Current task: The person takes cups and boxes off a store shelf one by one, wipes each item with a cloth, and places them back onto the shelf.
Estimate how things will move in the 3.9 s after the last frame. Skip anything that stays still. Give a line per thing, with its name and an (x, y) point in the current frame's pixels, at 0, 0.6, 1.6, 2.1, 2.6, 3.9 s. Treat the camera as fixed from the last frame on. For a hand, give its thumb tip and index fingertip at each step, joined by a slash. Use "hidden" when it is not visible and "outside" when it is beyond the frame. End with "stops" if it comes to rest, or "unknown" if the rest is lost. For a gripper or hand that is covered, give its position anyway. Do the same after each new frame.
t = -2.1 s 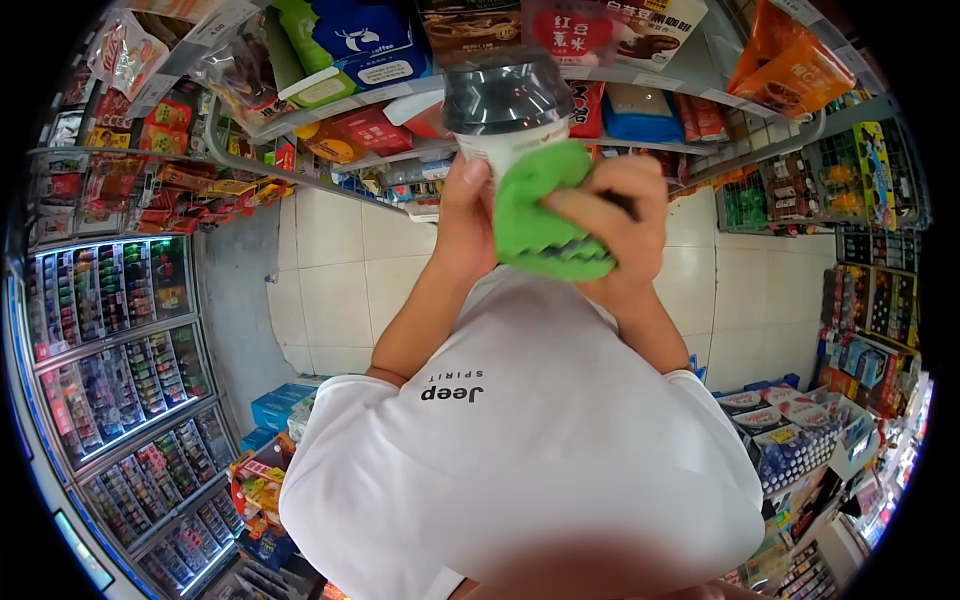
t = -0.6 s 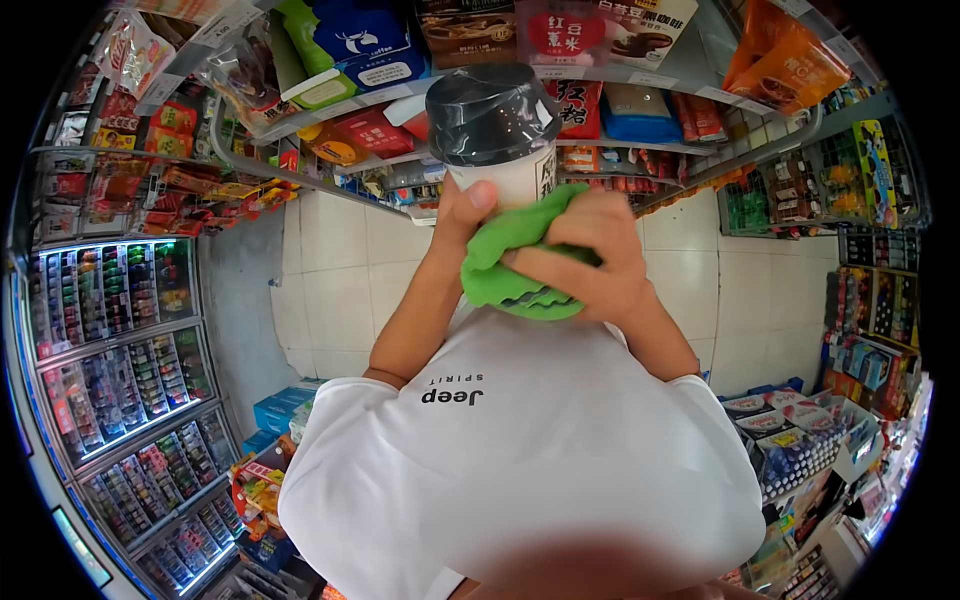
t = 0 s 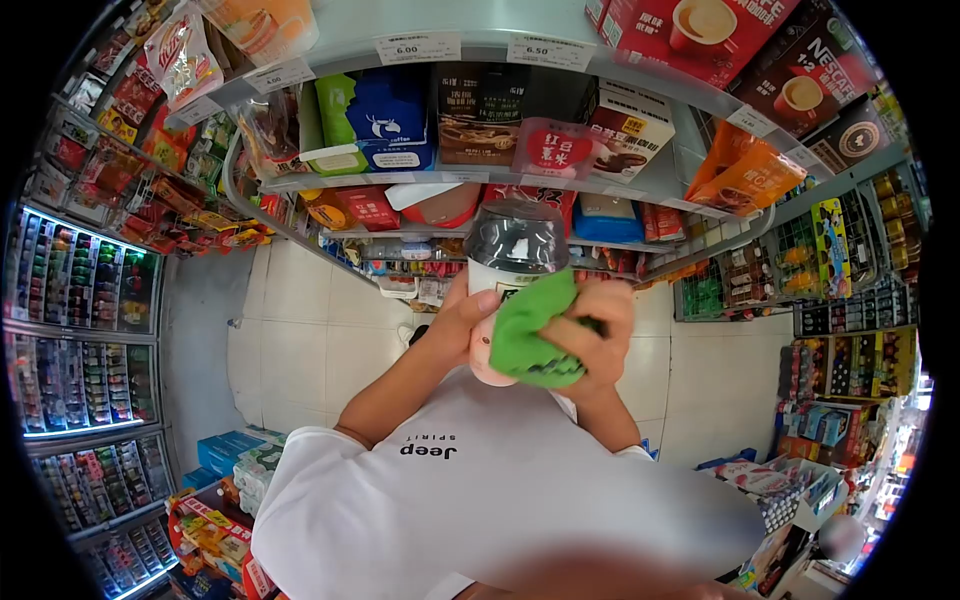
green cleaning cloth: (535, 333) (548, 324) (598, 292) (588, 307) (591, 301) (549, 308)
left hand: (477, 291)/(516, 259) (489, 316)/(516, 243) (536, 332)/(536, 249) (516, 301)/(531, 251) (522, 347)/(511, 248) (527, 293)/(521, 245)
right hand: (521, 343)/(532, 320) (521, 330)/(543, 303) (578, 313)/(598, 262) (578, 325)/(591, 278) (596, 311)/(593, 264) (536, 319)/(557, 288)

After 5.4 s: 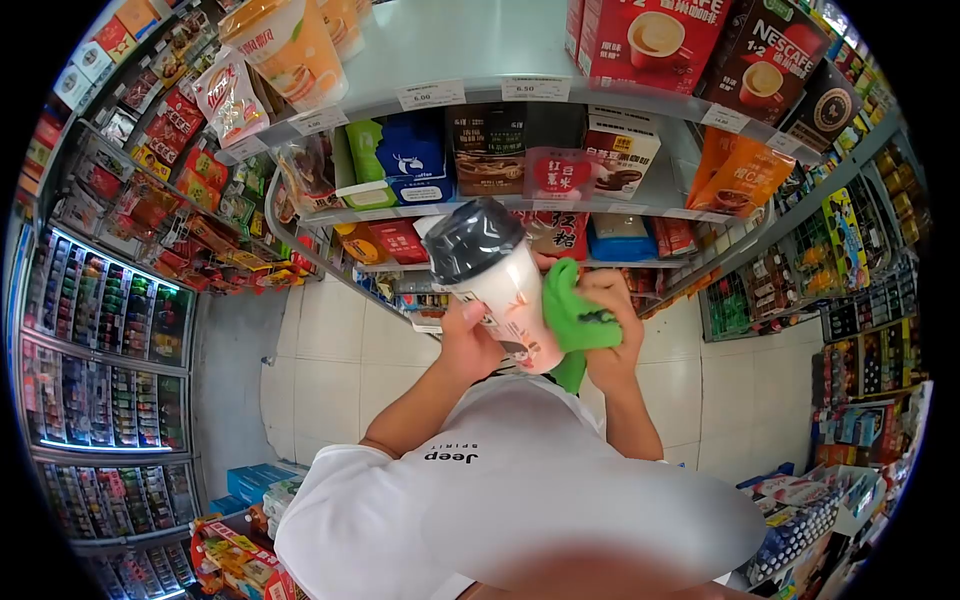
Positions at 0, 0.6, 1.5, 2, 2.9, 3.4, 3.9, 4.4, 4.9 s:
pink milk tea cup with black lid: (498, 288) (348, 39) outside outside (527, 0) stops
green cleaning cloth: (574, 318) (549, 344) (542, 333) (542, 327) (546, 336) (557, 344) (565, 346) (563, 341) (564, 338)
red Nescafe box: (651, 42) (651, 42) (651, 42) (651, 42) (651, 42) (651, 42) (651, 42) (657, 22) (655, 5)
left hand: (469, 297)/(526, 246) (291, 55)/outside outside outside outside outside outside outside unknown
right hand: (566, 327)/(577, 289) (557, 346)/(551, 312) (547, 330)/(541, 304) (549, 325)/(541, 299) (552, 335)/(547, 309) (563, 344)/(561, 316) (569, 347)/(570, 319) stops

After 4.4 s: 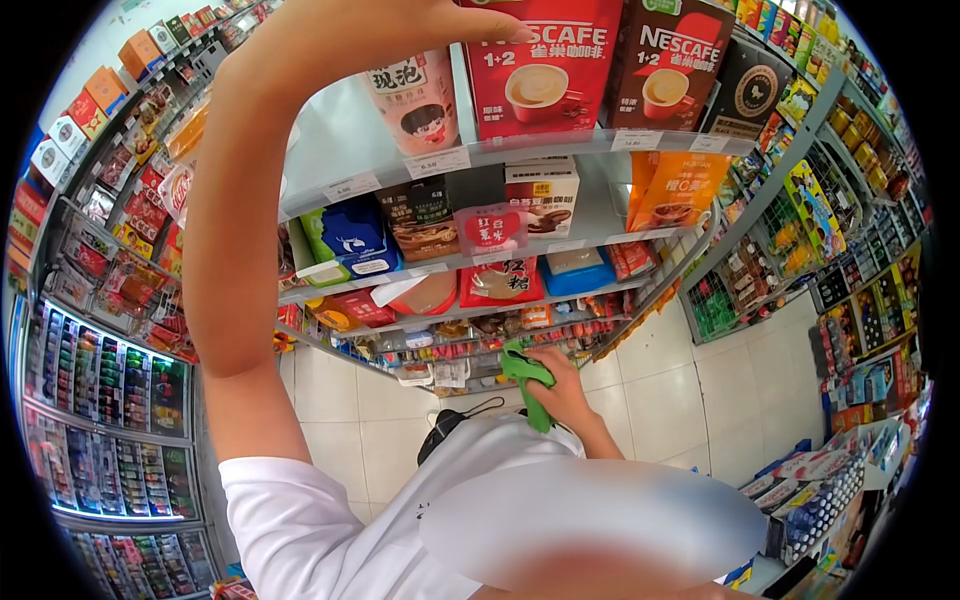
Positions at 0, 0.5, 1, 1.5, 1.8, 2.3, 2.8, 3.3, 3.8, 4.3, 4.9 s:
green cleaning cloth: (526, 381) (527, 378) (528, 378) (529, 381) (554, 346) (504, 364) (481, 430) (522, 400) (572, 355) (560, 336) (539, 342)
red Nescafe box: (538, 66) (528, 51) (298, 144) (454, 370) (506, 389) (491, 385) (459, 355) (470, 364) (508, 372) stops
left hand: (539, 35)/outside (502, 3)/outside (138, 157)/(135, 96) (435, 342)/(474, 326) (479, 341)/(496, 317) (456, 332)/(469, 303) (415, 328)/(421, 289) (425, 346)/(407, 293) (472, 425)/(471, 325) (504, 415)/(500, 349) (499, 405)/(507, 351)
right hand: (532, 382)/(528, 354) (531, 380)/(528, 353) (533, 378)/(530, 351) (533, 371)/(531, 356) (544, 361)/(556, 320) (496, 378)/(500, 343) (483, 440)/(472, 420) (505, 402)/(510, 383) (547, 359)/(561, 333) (548, 357)/(557, 310) (529, 365)/(530, 320)

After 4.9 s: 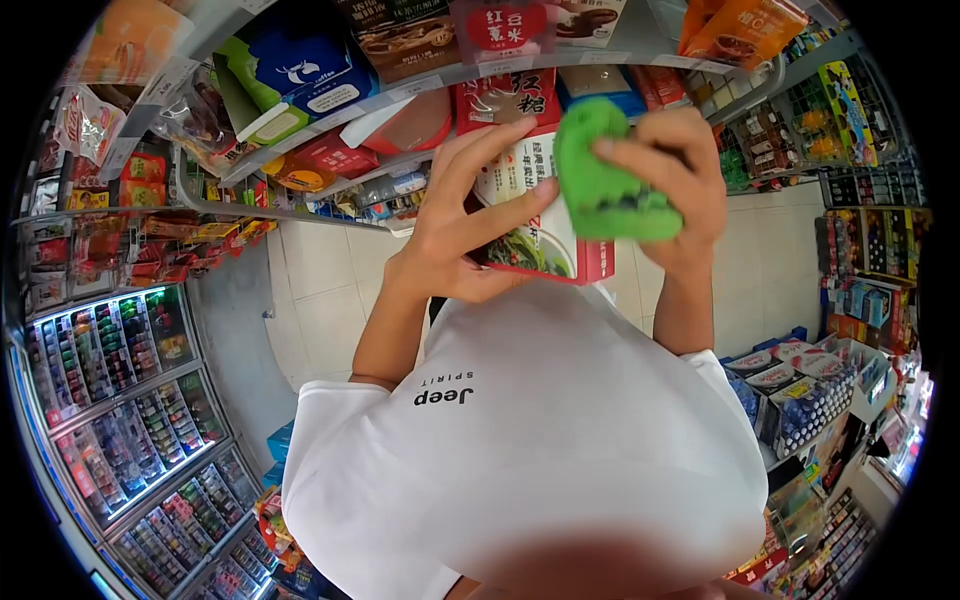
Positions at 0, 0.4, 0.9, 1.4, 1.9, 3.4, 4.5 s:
green cleaning cloth: (607, 177) (593, 168) (590, 265) (578, 167) (495, 273) (579, 183) (504, 253)
red Nescafe box: (540, 210) (536, 196) (510, 179) (517, 218) (483, 157) (511, 203) (502, 161)
left hand: (536, 265)/(552, 189) (543, 255)/(557, 175) (538, 253)/(512, 145) (489, 238)/(510, 156) (403, 147)/(483, 126) (504, 194)/(454, 119) (457, 155)/(505, 138)
right hand: (588, 210)/(597, 141) (587, 192)/(585, 134) (598, 266)/(587, 219) (564, 182)/(577, 131) (497, 289)/(479, 263) (554, 207)/(566, 158) (519, 256)/(504, 232)

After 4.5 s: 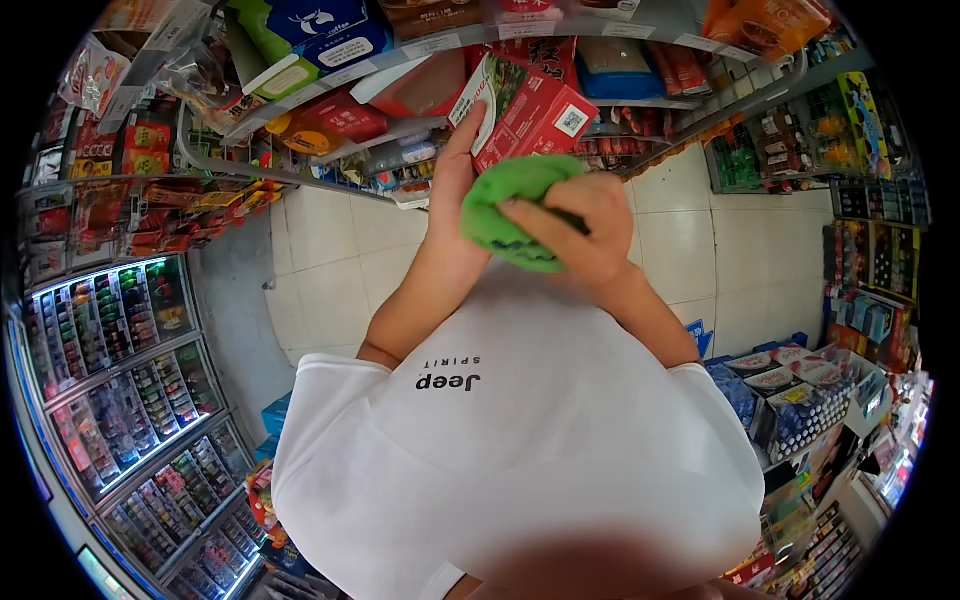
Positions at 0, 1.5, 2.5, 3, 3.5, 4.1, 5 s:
green cleaning cloth: (518, 213) (590, 147) (574, 235) (661, 189) (633, 198) (633, 201) (625, 197)
red Nescafe box: (519, 120) (540, 190) (551, 150) (605, 170) (542, 182) hidden hidden
left hand: (473, 111)/(524, 98) (483, 144)/(548, 132) (495, 117)/(537, 89) (585, 181)/(570, 79) (535, 196)/(486, 74) unknown
right hand: (532, 220)/(519, 188) (561, 176)/(583, 113) (549, 248)/(564, 204) (640, 200)/(642, 131) (613, 195)/(605, 134) (636, 181)/(635, 152) (622, 184)/(628, 158)

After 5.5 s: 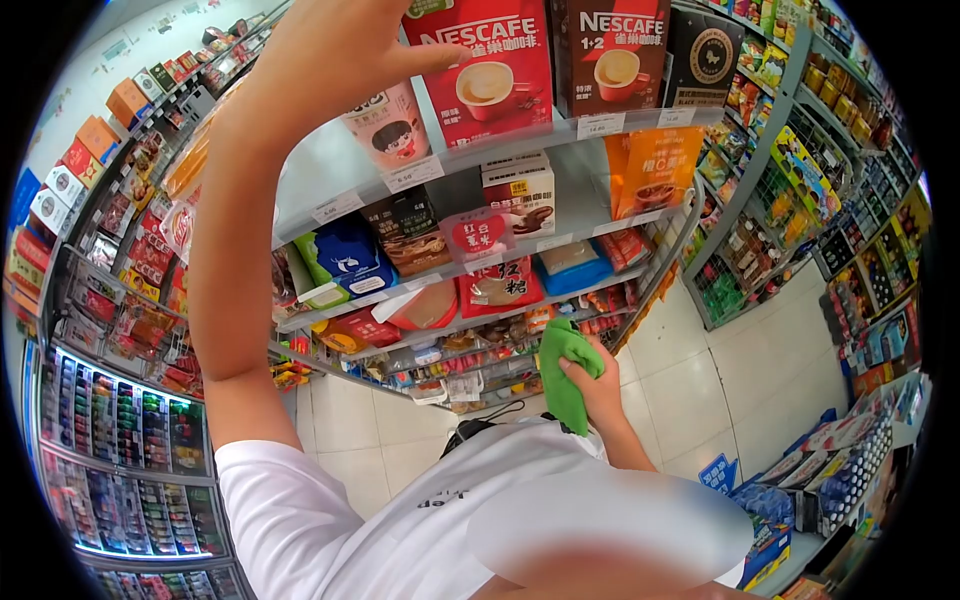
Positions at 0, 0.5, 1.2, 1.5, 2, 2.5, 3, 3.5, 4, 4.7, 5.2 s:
green cleaning cloth: (567, 374) (569, 374) (575, 380) (574, 377) (660, 332) (598, 417) (587, 422) (609, 382) (607, 355) (581, 389) (648, 350)
brown Nescafe box: (617, 51) (617, 51) (617, 51) (654, 45) (637, 215) (597, 358) (584, 373) (571, 367) (560, 362) (556, 356) (544, 364)
left hand: (472, 51)/outside (610, 3)/outside (634, 22)/outside (655, 19)/outside (596, 268)/(533, 86) (558, 411)/(557, 277) (566, 404)/(566, 353) (557, 389)/(584, 346) (541, 385)/(568, 340) (534, 373)/(560, 333) (546, 382)/(549, 334)
right hand: (561, 363)/(565, 345) (564, 367)/(567, 344) (570, 372)/(575, 350) (569, 369)/(575, 347) (668, 324)/(677, 300) (587, 408)/(593, 394) (593, 405)/(596, 389) (600, 391)/(612, 364) (598, 366)/(606, 339) (581, 388)/(582, 365) (652, 349)/(665, 328)

